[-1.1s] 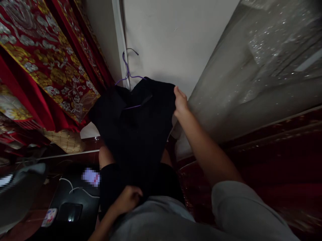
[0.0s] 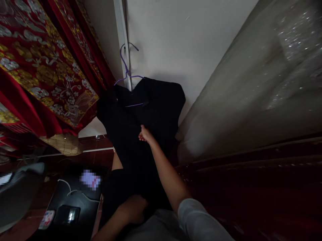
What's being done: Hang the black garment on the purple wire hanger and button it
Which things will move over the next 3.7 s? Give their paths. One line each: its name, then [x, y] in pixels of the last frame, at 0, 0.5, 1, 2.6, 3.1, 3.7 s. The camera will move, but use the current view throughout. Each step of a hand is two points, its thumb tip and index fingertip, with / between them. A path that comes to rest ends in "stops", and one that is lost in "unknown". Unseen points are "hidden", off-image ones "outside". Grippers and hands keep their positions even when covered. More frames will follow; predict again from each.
black garment: [142, 131] [146, 122] [156, 122] [126, 128] [147, 135] [144, 137]
left hand: [144, 218]/[147, 220] [143, 154]/[145, 152] [143, 158]/[143, 162] [102, 100]/[105, 107] [118, 126]/[118, 131] [114, 140]/[110, 141]
right hand: [141, 125]/[139, 136] [143, 149]/[146, 156] [145, 155]/[142, 163] [133, 128]/[136, 133] [131, 152]/[127, 134] [151, 104]/[154, 109]

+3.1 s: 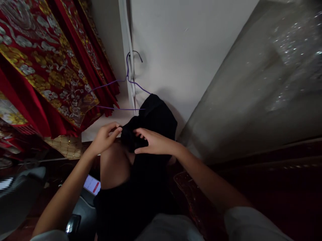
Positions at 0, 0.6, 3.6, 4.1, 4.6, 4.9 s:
black garment: [151, 137] [148, 139] [115, 155] [133, 133] [124, 130] [136, 131]
purple wire hanger: [128, 90] [128, 90] [127, 108] [135, 89] [139, 94] [139, 94]
left hand: [122, 128]/[122, 133] [117, 142]/[114, 143] [113, 106]/[119, 100] unknown
right hand: [135, 154]/[131, 136] [154, 107]/[158, 111] [155, 117]/[154, 107] [159, 109]/[164, 85] [139, 147]/[142, 147] [145, 152]/[148, 158]

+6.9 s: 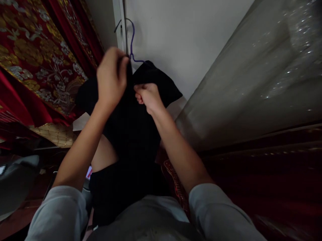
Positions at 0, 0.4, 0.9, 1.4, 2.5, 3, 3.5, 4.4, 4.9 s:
black garment: [135, 120] [142, 115] [136, 131] [127, 129] [141, 114] [142, 109] [127, 123] [135, 115] [136, 105]
purple wire hanger: [133, 67] [133, 67] [133, 67] [133, 67] [125, 62] [133, 64] [93, 53] [118, 70] [120, 70]
left hand: [125, 58]/[120, 63] [104, 120]/[98, 123] [136, 105]/[142, 110] [98, 126]/[97, 128] [100, 74]/[105, 76] [100, 84]/[102, 85] [114, 70]/[122, 71] [113, 95]/[113, 87] [122, 108]/[120, 98]
right hand: [132, 87]/[134, 92] [140, 122]/[143, 124] [139, 109]/[142, 114] [138, 96]/[141, 101] unknown

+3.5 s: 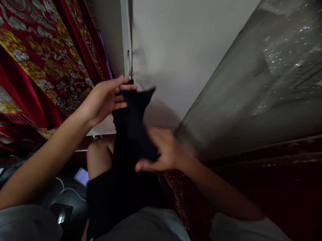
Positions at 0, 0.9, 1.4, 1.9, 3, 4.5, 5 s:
black garment: [132, 131] [137, 124] [139, 115] [138, 124] [141, 120] [133, 130] [131, 149]
purple wire hanger: [112, 77] [125, 85] [130, 87] [134, 89] stops
left hand: [124, 87]/[130, 87] [120, 105]/[120, 98] [127, 117]/[124, 108] [133, 137]/[132, 139] [132, 95]/[137, 81] [106, 100]/[107, 91] [123, 128]/[126, 123]
right hand: [135, 180]/[128, 143] [174, 80]/[164, 86] unknown

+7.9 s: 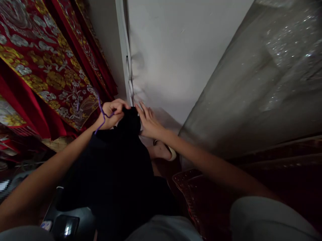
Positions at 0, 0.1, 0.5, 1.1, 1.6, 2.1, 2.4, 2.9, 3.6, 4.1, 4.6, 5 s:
black garment: [113, 164] [116, 170] [130, 123] [129, 128] [134, 131] [133, 125] [134, 128] [148, 139] [137, 127] [134, 152] [138, 139] [139, 139]
purple wire hanger: [103, 124] [115, 130] [153, 89] [137, 95] stops
left hand: [125, 115]/[113, 117] [139, 121]/[127, 123] [98, 109]/[116, 116] [121, 144]/[119, 140] [125, 147]/[119, 142] [142, 158]/[141, 152] [140, 157]/[137, 159] [138, 120]/[137, 111] [102, 122]/[101, 126] [128, 115]/[131, 115] [106, 140]/[103, 142] [104, 137]/[103, 140]
right hand: [135, 128]/[134, 105] [134, 129]/[135, 109] [159, 111]/[170, 93] [154, 122]/[164, 105] [140, 151]/[141, 157] [149, 158]/[151, 164] [142, 133]/[141, 141] [140, 88]/[144, 103] [141, 130]/[144, 135] [119, 129]/[126, 135] [144, 110]/[146, 106] [152, 106]/[157, 111]

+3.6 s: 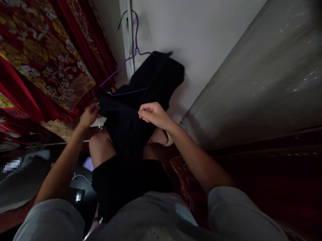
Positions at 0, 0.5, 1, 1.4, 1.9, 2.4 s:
black garment: [136, 110] [131, 135] [136, 123] [138, 123] [144, 117] [149, 118]
purple wire hanger: [136, 68] [136, 68] [136, 68] [136, 68] [155, 64] [158, 65]
left hand: [99, 105]/[98, 109] [124, 95]/[128, 96] [103, 124]/[101, 126] [101, 121]/[101, 124] [113, 95]/[109, 100] [114, 103]/[112, 105]
right hand: [139, 113]/[142, 119] [114, 111]/[122, 118] [144, 90]/[147, 86] [154, 87]/[159, 92] [173, 83]/[182, 90] [170, 85]/[183, 91]

